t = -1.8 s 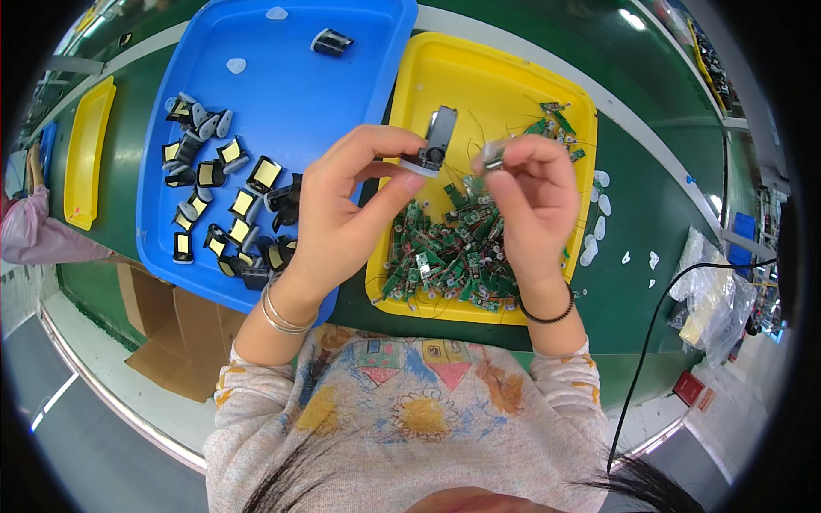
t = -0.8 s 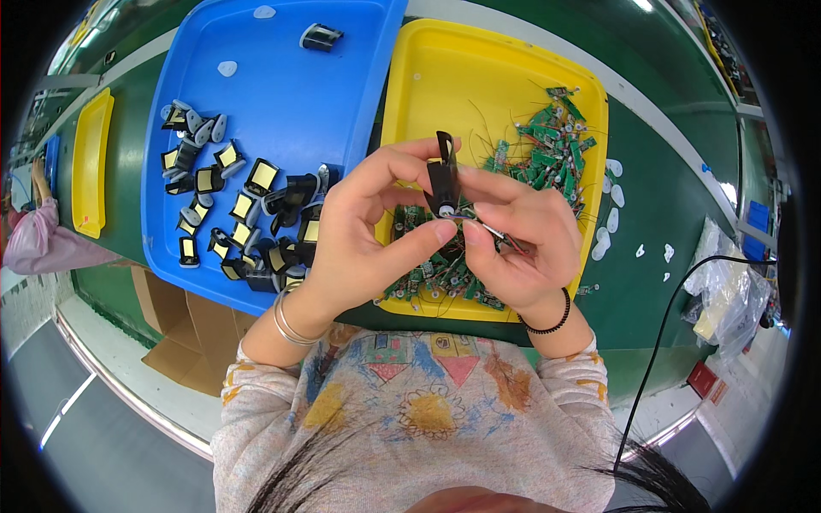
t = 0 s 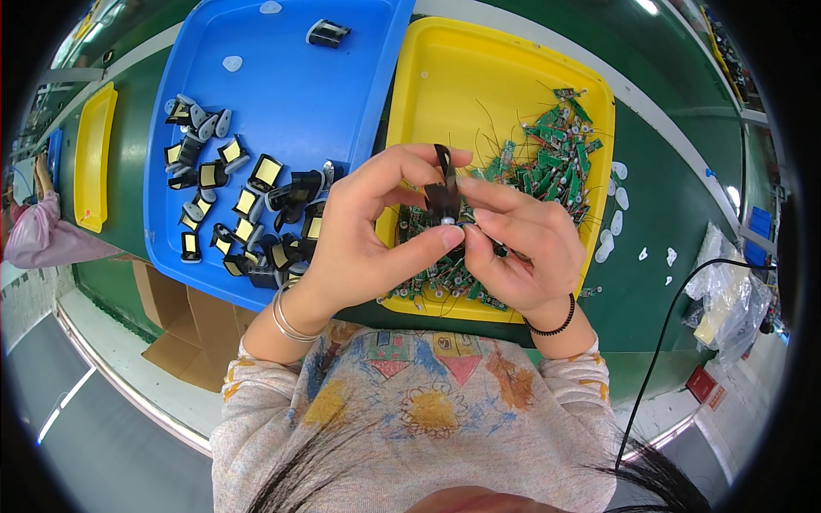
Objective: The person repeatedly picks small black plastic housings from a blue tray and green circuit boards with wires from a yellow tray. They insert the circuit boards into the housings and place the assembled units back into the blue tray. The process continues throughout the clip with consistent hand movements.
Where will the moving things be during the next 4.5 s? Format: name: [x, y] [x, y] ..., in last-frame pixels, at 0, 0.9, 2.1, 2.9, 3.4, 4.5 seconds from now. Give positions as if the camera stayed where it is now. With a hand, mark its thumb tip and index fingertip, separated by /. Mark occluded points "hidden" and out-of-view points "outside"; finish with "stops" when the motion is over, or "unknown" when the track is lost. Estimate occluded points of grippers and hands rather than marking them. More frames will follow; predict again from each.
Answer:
black plastic housing with gray cap: [443, 187] [448, 204] [448, 185] [441, 180] [450, 193] [434, 193]
green circuit board with wires: [498, 241] [475, 228] [466, 205] [465, 204] [468, 208] [450, 207]
left hand: [455, 237]/[439, 189] [450, 253]/[428, 218] [437, 216]/[438, 159] [459, 216]/[453, 141] [455, 226]/[454, 151] [437, 217]/[453, 163]
right hand: [467, 221]/[483, 211] [460, 231]/[478, 218] [472, 206]/[471, 190] [474, 216]/[477, 189] [476, 217]/[468, 213] [454, 223]/[462, 212]

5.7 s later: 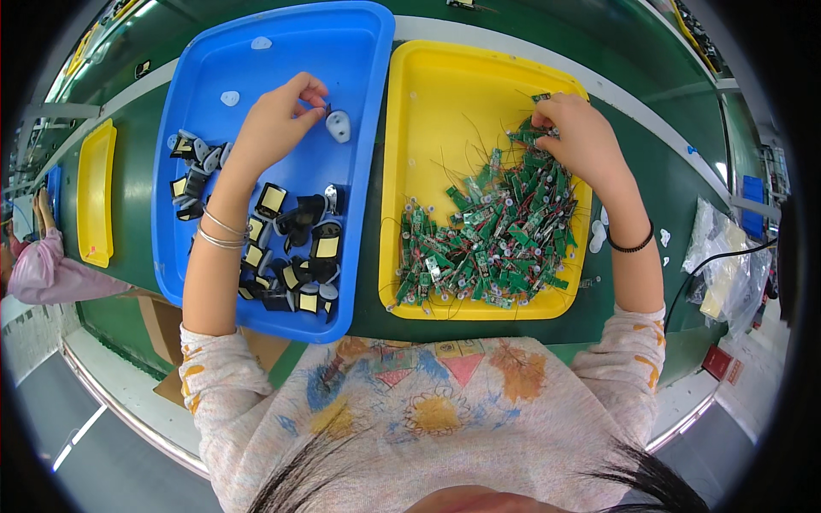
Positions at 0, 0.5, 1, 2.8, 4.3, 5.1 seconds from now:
black plastic housing with gray cap: [337, 126] [337, 172] [329, 156] [464, 187] [469, 207] [424, 210]
green circuit board with wires: [544, 101] [534, 115] [475, 167] [503, 217] [494, 227] [457, 210]
left hand: [320, 111]/[324, 97] [329, 154]/[331, 146] [327, 152]/[314, 143] [462, 236]/[449, 202] [466, 252]/[453, 217] [427, 245]/[429, 169]
right hand: [544, 140]/[546, 127] [533, 125]/[540, 120] [477, 181]/[476, 155] [473, 218]/[503, 201] [474, 239]/[497, 213] [467, 241]/[471, 197]

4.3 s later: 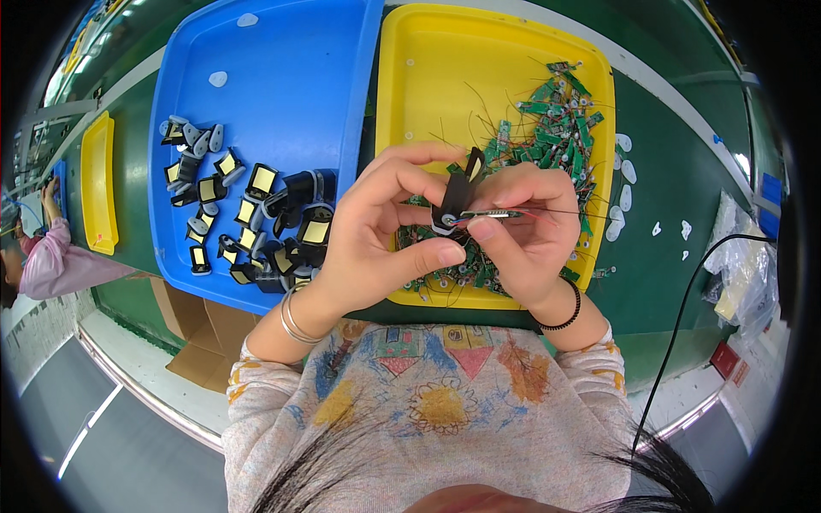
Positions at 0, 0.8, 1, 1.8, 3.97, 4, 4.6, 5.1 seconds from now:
black plastic housing with gray cap: [458, 195] [411, 196] [415, 200] [412, 186] [426, 195] [423, 194] outside outside
green circuit board with wires: [494, 214] [453, 193] [457, 198] [455, 203] [438, 209] [436, 208] hidden hidden
left hand: [461, 242]/[446, 203] [421, 230]/[421, 146] [421, 233]/[427, 153] [425, 196]/[406, 137] [418, 214]/[436, 161] [423, 216]/[436, 161] [215, 149]/[204, 139] [240, 157]/[221, 163]
right hand: [471, 228]/[498, 198] [463, 229]/[469, 179] [457, 225]/[467, 195] [462, 212]/[464, 191] [440, 224]/[453, 217] [440, 224]/[454, 218] outside [497, 44]/[488, 16]

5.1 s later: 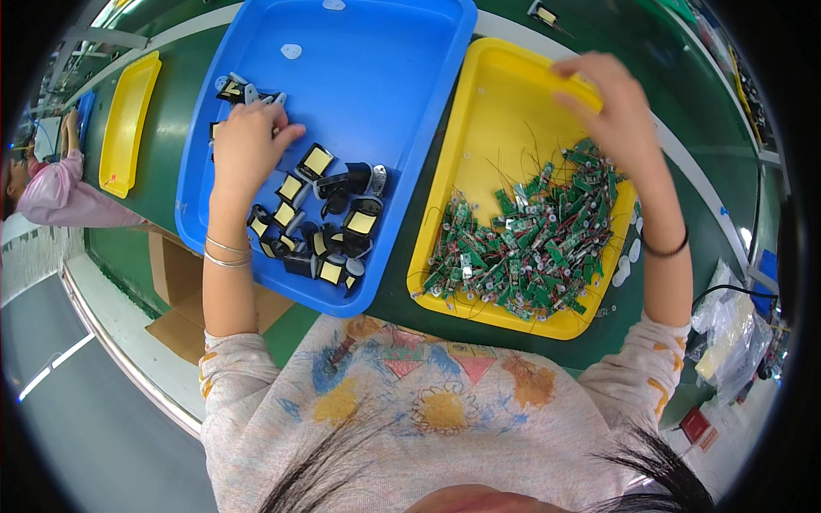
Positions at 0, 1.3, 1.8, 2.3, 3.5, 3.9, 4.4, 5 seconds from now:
black plastic housing with gray cap: hidden [478, 135] [524, 190] [515, 186] [518, 203] [494, 204] [478, 203] [490, 189]
green circuit board with wires: hidden [531, 181] [551, 217] [550, 227] [536, 232] [521, 228] [507, 227] [514, 217]
left hand: [297, 131]/[275, 131] [454, 150]/[470, 134] [506, 228]/[511, 198] [501, 229]/[499, 198] [507, 246]/[489, 214] [489, 251]/[468, 221] [478, 239]/[451, 223] [486, 192]/[475, 139]
right hand: [564, 96]/[563, 70] [544, 169]/[545, 160] [531, 223]/[547, 205] [524, 225]/[541, 213] [516, 234]/[538, 218] [508, 236]/[520, 212] [508, 227]/[516, 215] [518, 230]/[522, 213]

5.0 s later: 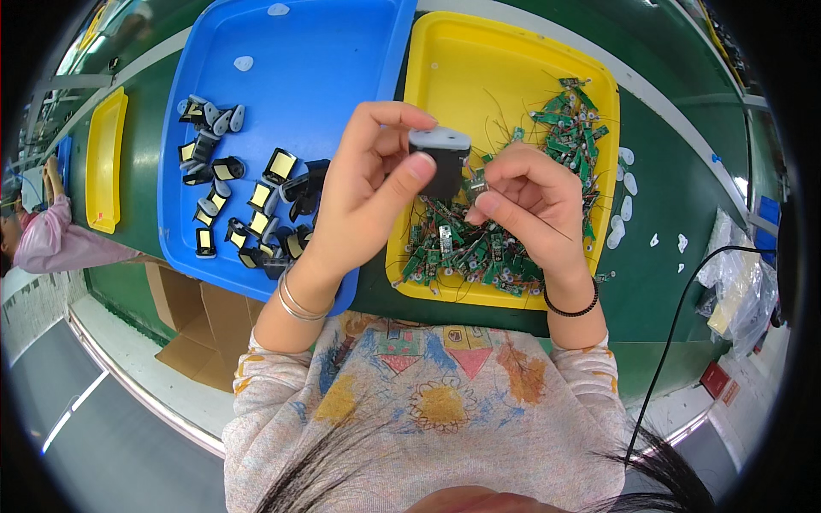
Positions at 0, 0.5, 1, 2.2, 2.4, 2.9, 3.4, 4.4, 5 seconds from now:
black plastic housing with gray cap: [440, 162] [456, 162] [460, 163] [448, 178] [456, 171] [439, 174] outside hidden hidden
green circuit board with wires: [476, 187] [488, 175] [482, 183] [456, 201] [464, 193] hidden hidden hidden hidden
black plastic housing with gray cap: [280, 165] [280, 165] [280, 165] [280, 165] [280, 165] [280, 165] [280, 165] [296, 96] [465, 148]
green circuit board with wires: hidden hidden hidden hidden hidden hidden hidden [427, 174] [497, 165]
left hand: [438, 166]/[420, 114] [461, 193]/[439, 131] [455, 194]/[444, 139] [426, 189]/[442, 148] [459, 212]/[460, 142] [464, 210]/[455, 144] [279, 135]/[264, 134] [311, 102]/[292, 95] [452, 189]/[460, 142]
right hand: [483, 200]/[484, 181] [493, 187]/[498, 173] [488, 190]/[488, 174] [458, 214]/[472, 210] [463, 210]/[478, 202] [461, 203]/[463, 188] outside [417, 191]/[434, 181] [497, 170]/[488, 161]

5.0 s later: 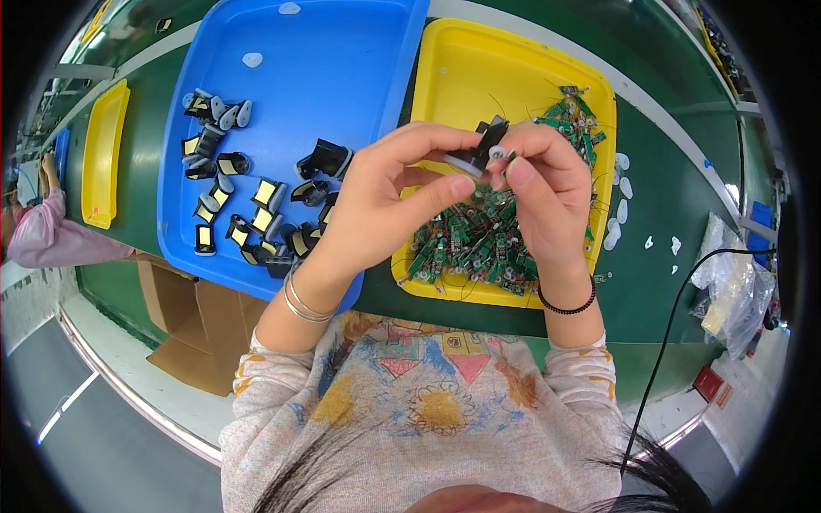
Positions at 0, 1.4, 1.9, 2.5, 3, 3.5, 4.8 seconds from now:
black plastic housing with gray cap: [478, 146] [486, 150] [486, 150] [484, 151] [484, 151] [463, 158] [464, 159]
green circuit board with wires: [509, 162] [498, 185] [499, 184] [498, 190] [500, 183] [489, 188] [487, 187]
left hand: [464, 186]/[471, 141] [474, 196]/[474, 156] [473, 196]/[476, 159] [466, 185]/[464, 159] [471, 193]/[461, 163] [458, 204]/[426, 184] [474, 187]/[468, 124]
right hand: [510, 167]/[501, 158] [489, 186]/[494, 186] [491, 183]/[496, 183] [480, 194]/[487, 179] [490, 187]/[493, 168] [478, 194]/[481, 180] [491, 189]/[496, 178]

